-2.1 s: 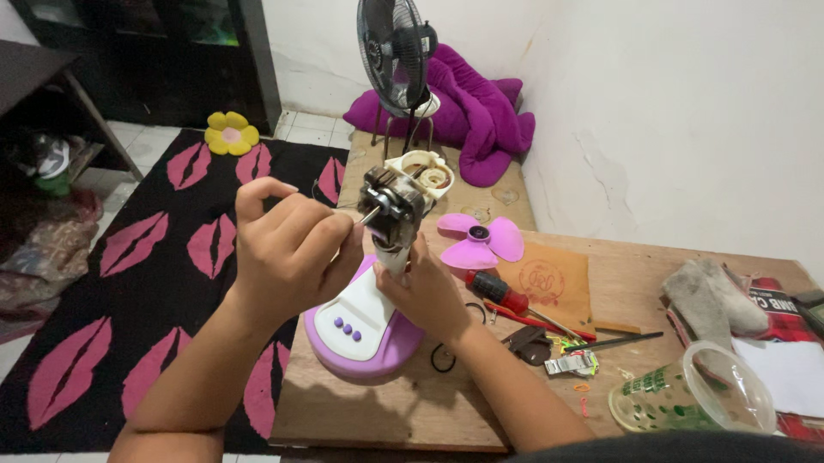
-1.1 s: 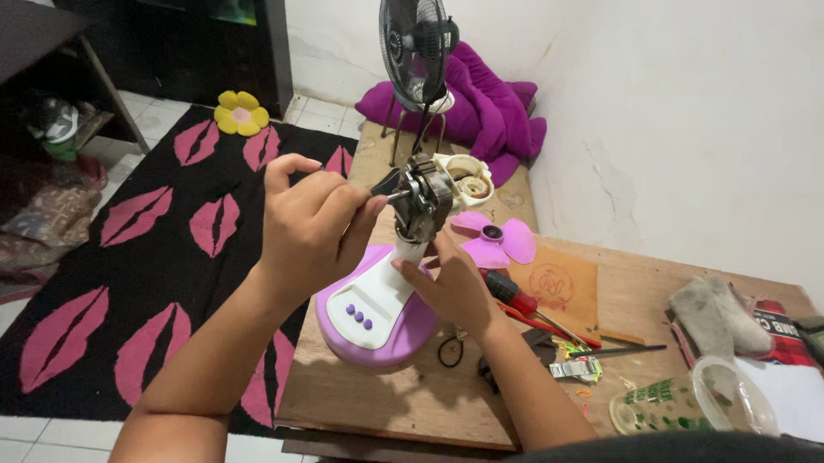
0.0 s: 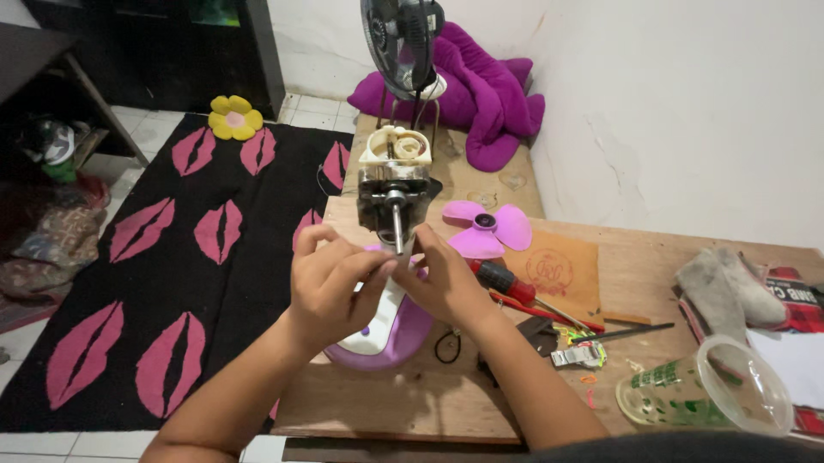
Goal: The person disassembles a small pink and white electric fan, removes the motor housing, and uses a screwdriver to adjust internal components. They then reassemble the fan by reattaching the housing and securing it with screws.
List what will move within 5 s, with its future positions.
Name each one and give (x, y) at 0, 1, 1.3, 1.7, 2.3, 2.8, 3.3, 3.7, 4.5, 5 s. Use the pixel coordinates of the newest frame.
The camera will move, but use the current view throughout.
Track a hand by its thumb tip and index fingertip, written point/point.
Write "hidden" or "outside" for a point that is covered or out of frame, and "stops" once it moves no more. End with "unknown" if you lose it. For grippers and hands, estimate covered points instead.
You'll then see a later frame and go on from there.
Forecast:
white plastic gearbox cover: hidden hidden hidden hidden (464, 312) (464, 312) (458, 307) (493, 266) (466, 150) (452, 170)
left hand: (392, 260)/(384, 259) (403, 263)/(394, 244) (399, 276)/(390, 241) (385, 267)/(379, 237) (363, 250)/(284, 180) (316, 244)/(277, 192) (351, 298)/(349, 300) (368, 328)/(362, 325) (377, 210)/(369, 168) (442, 206)/(443, 129)
right hand: (391, 268)/(404, 246) (396, 275)/(392, 237) (391, 282)/(396, 248) (387, 286)/(394, 249) (490, 229)/(500, 199) (498, 282)/(503, 280) (453, 311)/(452, 292) (503, 259)/(497, 242) (490, 134)/(471, 115) (467, 149)/(455, 141)

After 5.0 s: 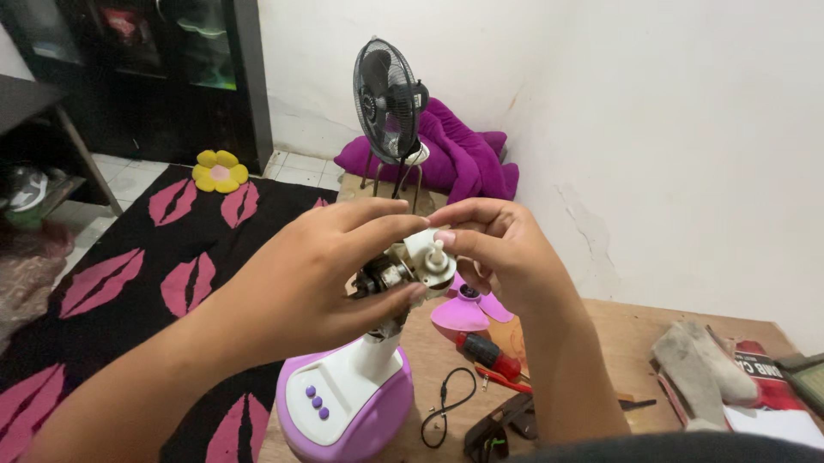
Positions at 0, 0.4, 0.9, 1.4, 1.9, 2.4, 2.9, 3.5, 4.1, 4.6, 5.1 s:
small pink and white fan body: (367, 354) (372, 348) (379, 353) (379, 354) (380, 357) (377, 359) (375, 361) (374, 370) stops
left hand: (419, 298)/(423, 227) (429, 298)/(422, 255) (434, 292)/(417, 260) (426, 300)/(413, 266) (430, 309)/(417, 261) (422, 307)/(417, 281) (419, 306)/(423, 276) (407, 306)/(429, 280) (394, 312)/(422, 288) (395, 309)/(424, 280) (404, 311)/(418, 280)
right hand: (445, 237)/(434, 227) (445, 242)/(437, 228) (446, 241)/(435, 231) (444, 252)/(430, 234) (443, 261)/(429, 243) (443, 275)/(436, 253) (432, 267)/(432, 256) (431, 270)/(431, 256) (432, 270)/(429, 252) (432, 262)/(432, 248) (427, 263)/(429, 252)

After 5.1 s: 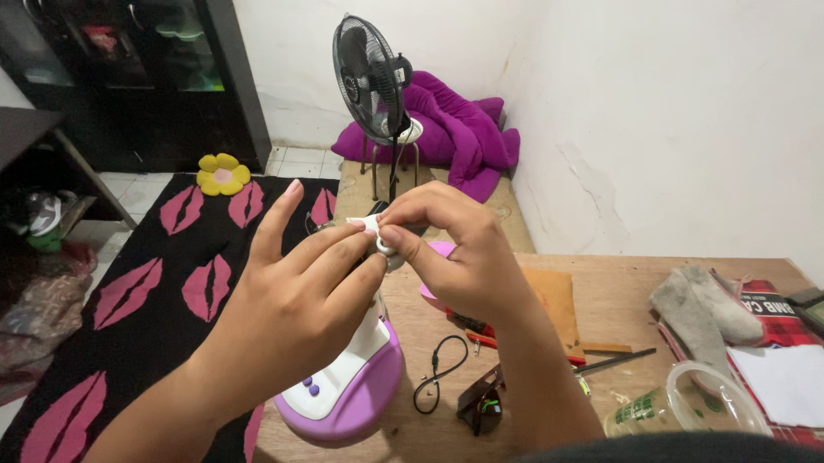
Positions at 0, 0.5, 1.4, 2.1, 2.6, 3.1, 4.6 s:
small pink and white fan body: (359, 347) (353, 350) (348, 349) (351, 350) (348, 353) (339, 357) (352, 325)
white plastic gearbox cover: (377, 235) (378, 238) (376, 235) (378, 238) (377, 239) (382, 243) (338, 257)
left hand: (368, 286)/(378, 253) (368, 287)/(379, 256) (361, 284)/(379, 251) (367, 283)/(380, 254) (364, 285)/(381, 260) (382, 276)/(370, 261) (284, 288)/(272, 257)
right hand: (386, 235)/(388, 224) (387, 231)/(392, 224) (386, 231)/(386, 225) (394, 237)/(388, 211) (393, 237)/(392, 229) (453, 223)/(463, 161) (392, 309)/(405, 261)

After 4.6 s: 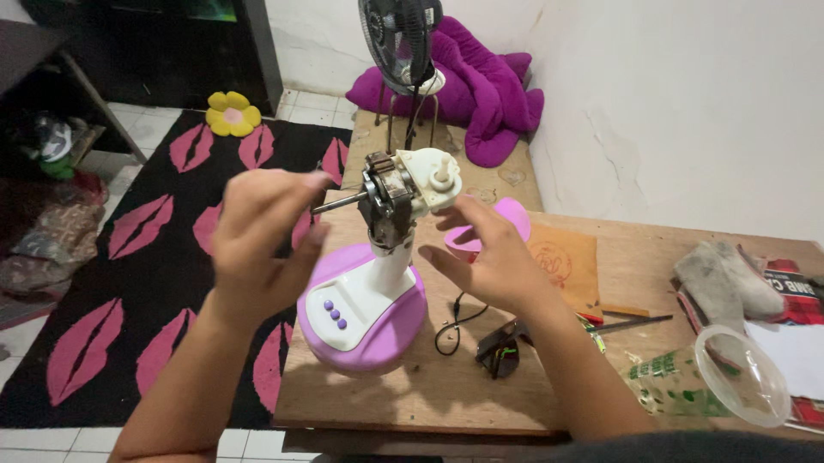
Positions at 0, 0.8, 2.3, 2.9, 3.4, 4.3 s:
left hand: (323, 222)/(314, 187) (294, 257)/(300, 243) (373, 343)/(341, 276) (361, 342)/(336, 280) (364, 341)/(337, 280) (361, 148)/(370, 125)
right hand: (423, 254)/(436, 207) (427, 273)/(427, 239) (416, 305)/(412, 249) (464, 316)/(470, 311) (446, 325)/(450, 317) (447, 151)/(443, 135)

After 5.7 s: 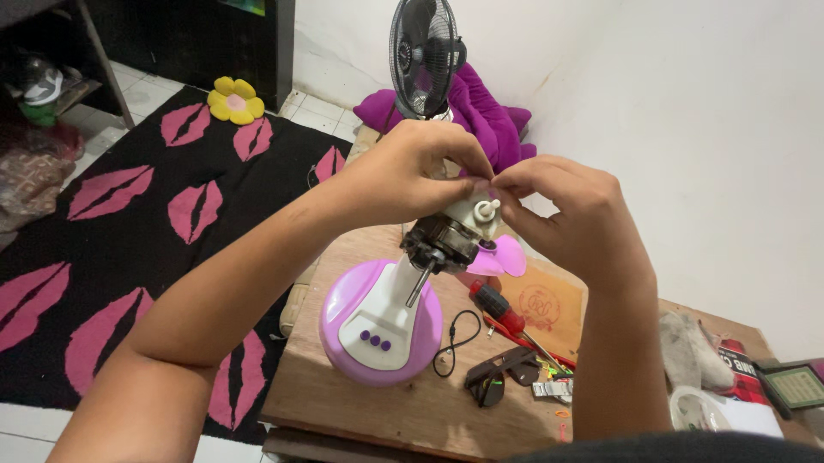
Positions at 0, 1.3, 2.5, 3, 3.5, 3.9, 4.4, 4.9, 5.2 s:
small pink and white fan body: (404, 283) (408, 287) (405, 284) (408, 287) (412, 286) (430, 289) (455, 291) (462, 294) (455, 289)
white plastic gearbox cover: (476, 210) (473, 211) (474, 209) (474, 209) (485, 218) stops
left hand: (480, 192)/(486, 176) (479, 191)/(485, 184) (477, 187)/(475, 180) (482, 201)/(481, 186) (493, 207)/(506, 195) (499, 214)/(506, 199) (492, 209)/(497, 190) (485, 197)/(489, 189) (495, 173)/(491, 183)
right hand: (499, 200)/(502, 183) (501, 191)/(498, 185) (508, 198)/(508, 187) (515, 204)/(517, 196) (517, 204)/(519, 188) (517, 205)/(517, 188) (514, 213)/(511, 198) (505, 215)/(505, 207) (507, 205)/(505, 200)

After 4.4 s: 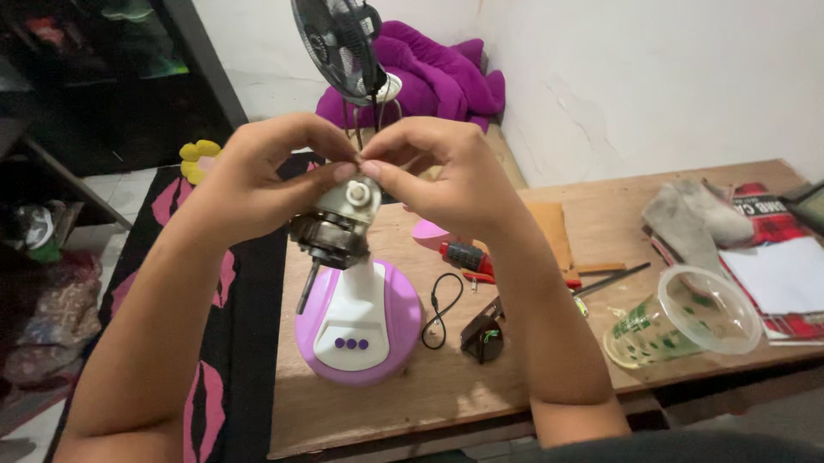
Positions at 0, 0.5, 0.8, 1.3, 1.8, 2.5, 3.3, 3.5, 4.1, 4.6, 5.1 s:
small pink and white fan body: (350, 274) (359, 274) (345, 273) (326, 275) (322, 280) (315, 280) (311, 290) (310, 290) (303, 293) (300, 287) (302, 286)
white plastic gearbox cover: (350, 197) (351, 195) (348, 192) (341, 191) (342, 195) (336, 196) (346, 201) (350, 199) (340, 200) (324, 185) (326, 181)
left hand: (351, 176)/(349, 154) (330, 168)/(337, 157) (314, 140)/(332, 150) (312, 167)/(329, 152) (323, 180)/(338, 162) (341, 177)/(342, 154) (347, 180)/(343, 154) (349, 181)/(347, 158) (325, 214)/(356, 173) (321, 201)/(332, 159) (322, 202)/(334, 158)
right hand: (369, 171)/(364, 156) (364, 177)/(367, 167) (359, 165)/(363, 159) (369, 171)/(359, 153) (379, 168)/(365, 159) (436, 230)/(435, 217) (426, 310)/(431, 304) (431, 235)/(426, 223) (380, 225)/(364, 204) (349, 213)/(331, 197) (348, 210)/(329, 190)

